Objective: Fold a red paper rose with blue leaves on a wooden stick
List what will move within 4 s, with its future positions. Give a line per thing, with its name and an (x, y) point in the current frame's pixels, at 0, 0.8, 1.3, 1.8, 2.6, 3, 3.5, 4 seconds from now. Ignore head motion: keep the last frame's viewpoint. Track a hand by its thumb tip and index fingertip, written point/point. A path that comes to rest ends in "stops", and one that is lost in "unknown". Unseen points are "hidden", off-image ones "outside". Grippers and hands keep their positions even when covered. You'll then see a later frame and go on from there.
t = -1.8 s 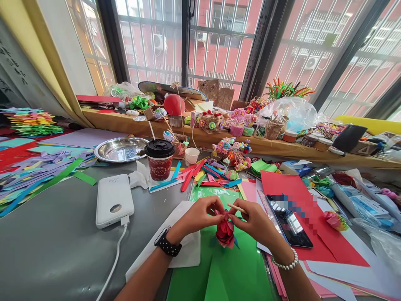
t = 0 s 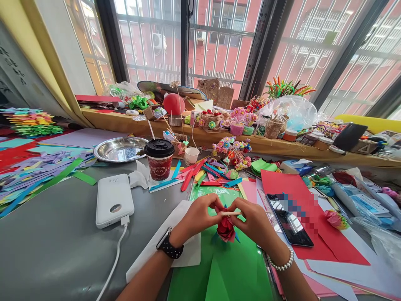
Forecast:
red paper rose with blue leaves: (226, 227) (227, 227) (226, 226) (227, 226) (223, 219) (224, 213) (221, 212) (220, 210)
thin wooden stick: (232, 213) (233, 214) (231, 213) (235, 216) (238, 213) (239, 207) (232, 204) (229, 203)
left hand: (224, 215)/(223, 213) (228, 215)/(225, 212) (226, 214)/(224, 211) (226, 214)/(223, 211) (230, 209)/(226, 201) (234, 218)/(231, 208) (231, 213)/(227, 210) (230, 212)/(225, 208)
right hand: (233, 214)/(230, 215) (230, 215)/(229, 213) (230, 215)/(226, 207) (230, 214)/(227, 213) (234, 206)/(232, 208) (232, 204)/(228, 201) (228, 204)/(228, 208) (227, 203)/(224, 204)

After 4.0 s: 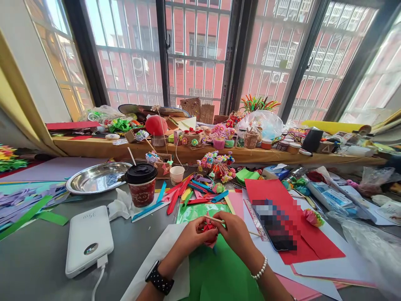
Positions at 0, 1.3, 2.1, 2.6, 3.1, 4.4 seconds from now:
thin wooden stick: (217, 220) (218, 220) (219, 221) (223, 216) stops
right hand: (215, 221)/(212, 222) (215, 221)/(211, 222) (216, 223)/(210, 223) (218, 220)/(216, 214) (217, 219)/(217, 222) (216, 220)/(216, 223)

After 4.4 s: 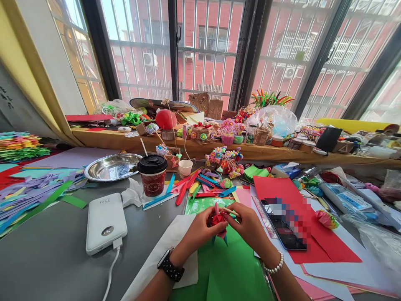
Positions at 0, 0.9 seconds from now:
left hand: (227, 223)/(224, 216) (208, 196)/(206, 190)

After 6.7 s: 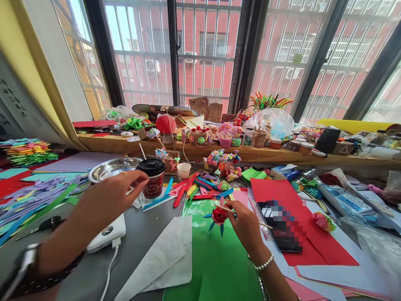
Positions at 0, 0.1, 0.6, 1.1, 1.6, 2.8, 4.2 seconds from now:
red paper rose with blue leaves: (219, 215) (221, 211) (228, 202) (218, 209) (219, 211) (216, 224) (213, 228)
thin wooden stick: (231, 211) (233, 208) (244, 202) (236, 207) (236, 207) (230, 217) (227, 222)
left hand: (143, 183)/(143, 183) (169, 181)/(170, 179) (225, 178)/(229, 184) (221, 223)/(223, 202) (222, 223)/(225, 204) (215, 208)/(217, 209) (217, 214)/(214, 214)
right hand: (227, 209)/(224, 208) (230, 205)/(227, 204) (238, 200)/(236, 197) (228, 206)/(224, 203) (229, 205)/(225, 203) (226, 216)/(217, 214) (223, 219)/(212, 216)

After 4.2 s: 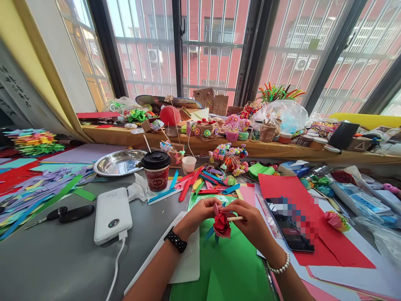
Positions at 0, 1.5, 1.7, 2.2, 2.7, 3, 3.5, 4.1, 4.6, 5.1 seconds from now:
red paper rose with blue leaves: (221, 224) (220, 220) (221, 219) (222, 216) (220, 217) (220, 220) (219, 219) (220, 220) (220, 220) (227, 202)
thin wooden stick: (236, 218) (237, 217) (237, 217) (237, 212) (238, 215) (236, 215) (234, 225) (236, 233) (235, 233) (251, 208)
keys with black fob: (66, 215) (79, 201) (120, 173) hidden hidden hidden hidden hidden hidden hidden
left hand: (226, 210)/(222, 209) (80, 197)/(69, 205) (114, 175)/(105, 182) (210, 190)/(207, 197) (223, 201)/(226, 204) (225, 207)/(225, 208) (221, 202)/(221, 204) (222, 204)/(219, 204) (222, 204)/(219, 203) (220, 211)/(230, 205)
right hand: (231, 215)/(220, 211) (234, 213)/(223, 209) (234, 213)/(223, 210) (233, 210)/(225, 207) (233, 211)/(224, 206) (230, 213)/(222, 211) (227, 212)/(222, 208) (228, 214)/(224, 212) (229, 214)/(224, 212) (236, 205)/(235, 205)

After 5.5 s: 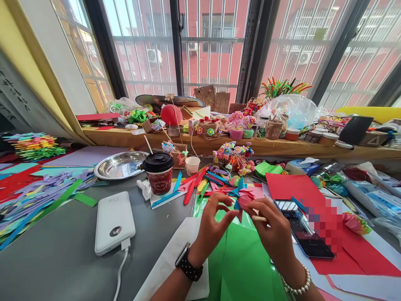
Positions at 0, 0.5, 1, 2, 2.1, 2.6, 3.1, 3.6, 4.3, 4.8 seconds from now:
thin wooden stick: (259, 218) (257, 223) (257, 216) (247, 215) (247, 214) (251, 212) (259, 212) stops
left hand: (236, 211)/(234, 204) (238, 213)/(230, 189) (238, 213)/(233, 190) stops

